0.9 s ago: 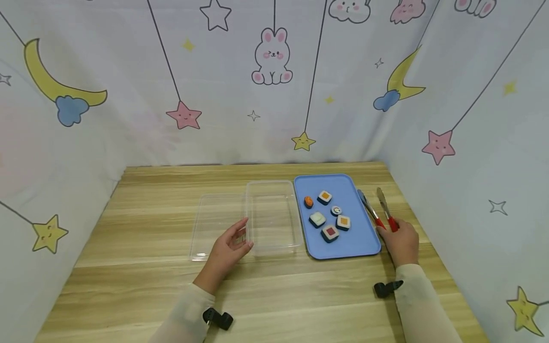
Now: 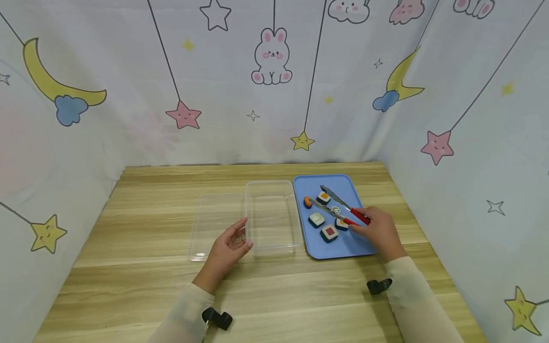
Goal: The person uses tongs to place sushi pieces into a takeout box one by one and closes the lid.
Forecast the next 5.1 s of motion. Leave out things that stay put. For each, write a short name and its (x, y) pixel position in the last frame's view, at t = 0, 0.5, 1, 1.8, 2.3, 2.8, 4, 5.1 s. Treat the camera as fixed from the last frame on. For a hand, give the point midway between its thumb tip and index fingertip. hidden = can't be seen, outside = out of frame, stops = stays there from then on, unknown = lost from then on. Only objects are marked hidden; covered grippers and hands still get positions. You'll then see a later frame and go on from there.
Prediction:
metal tongs with red handles: (347, 212) (336, 212) (334, 212) (335, 210) (334, 202) (321, 195) (281, 202) (327, 189)
small sushi with orange roe topping: (308, 202) (308, 202) (307, 200) (308, 198) (306, 190) (289, 182) (255, 200) (255, 201)
right hand: (346, 218) (336, 217) (335, 217) (336, 216) (336, 209) (322, 202) (282, 205) (326, 194)

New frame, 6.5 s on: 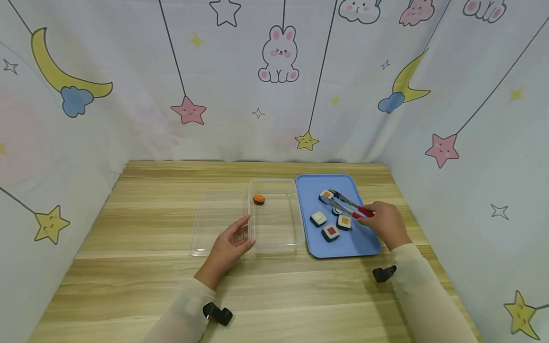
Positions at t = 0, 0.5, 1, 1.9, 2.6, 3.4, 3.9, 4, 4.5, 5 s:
metal tongs with red handles: (354, 210) (352, 205) (343, 194) (292, 207) (290, 210) (289, 211) (323, 201) (334, 200) (367, 217) (364, 219)
square sushi with orange center: (326, 196) (325, 191) (311, 180) (257, 201) (260, 211) stops
right hand: (354, 213) (353, 209) (344, 199) (294, 211) (294, 214) (293, 216) (323, 204) (333, 205) (365, 221) (364, 223)

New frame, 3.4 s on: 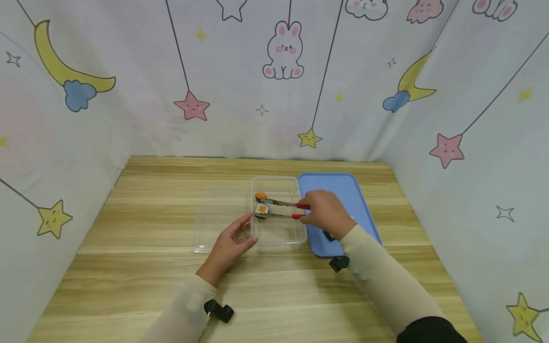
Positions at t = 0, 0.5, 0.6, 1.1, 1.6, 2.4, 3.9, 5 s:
metal tongs with red handles: (292, 210) (326, 200) (337, 199) (370, 217) (367, 218) (367, 218) (360, 209) (302, 200)
small round white sushi: (339, 210) (339, 210) (339, 210) (339, 210) (339, 210) (338, 206) (330, 195) (275, 194)
right hand: (296, 214) (326, 203) (336, 204) (368, 220) (367, 222) (366, 222) (360, 213) (303, 203)

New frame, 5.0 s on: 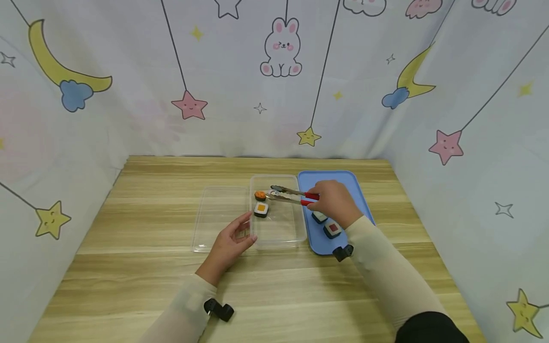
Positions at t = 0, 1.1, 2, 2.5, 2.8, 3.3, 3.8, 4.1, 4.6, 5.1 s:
metal tongs with red handles: (301, 198) (295, 199) (345, 200) (377, 229) (377, 235) (377, 235) (373, 224) (364, 214) (335, 204) (309, 207)
square sushi with orange center: (346, 219) (346, 219) (346, 219) (346, 219) (346, 219) (346, 218) (342, 206) (332, 197) (301, 191) (276, 203)
right hand: (302, 202) (299, 204) (345, 204) (376, 233) (377, 238) (377, 238) (373, 228) (364, 218) (336, 207) (311, 210)

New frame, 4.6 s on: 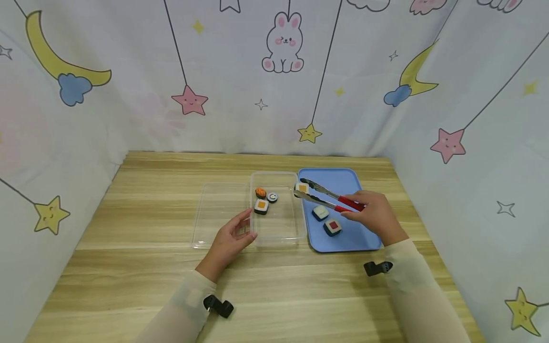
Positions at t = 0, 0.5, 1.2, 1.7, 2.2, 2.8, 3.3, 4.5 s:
metal tongs with red handles: (335, 202) (310, 204) (304, 205) (302, 204) (306, 201) (352, 208) (369, 238) (371, 236)
square sushi with orange center: (301, 189) (276, 201) (275, 208) (276, 209) stops
right hand: (336, 205) (311, 208) (305, 208) (304, 207) (308, 205) (352, 212) (370, 241) (371, 239)

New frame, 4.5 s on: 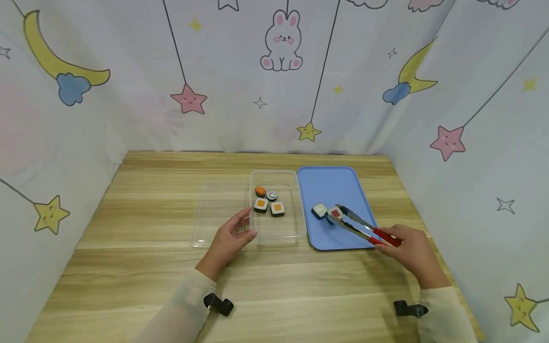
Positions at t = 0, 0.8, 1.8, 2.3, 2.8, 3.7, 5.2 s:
metal tongs with red handles: (370, 233) (336, 208) (297, 213) (296, 212) (330, 203) (354, 226) (321, 213)
square sushi with red center: (335, 214) (298, 194) (262, 215) stops
square sushi with pale green center: (319, 211) (319, 211) (319, 211) (319, 211) (319, 211) (321, 209) (284, 206)
right hand: (370, 237) (339, 212) (299, 217) (298, 216) (330, 207) (354, 229) (322, 217)

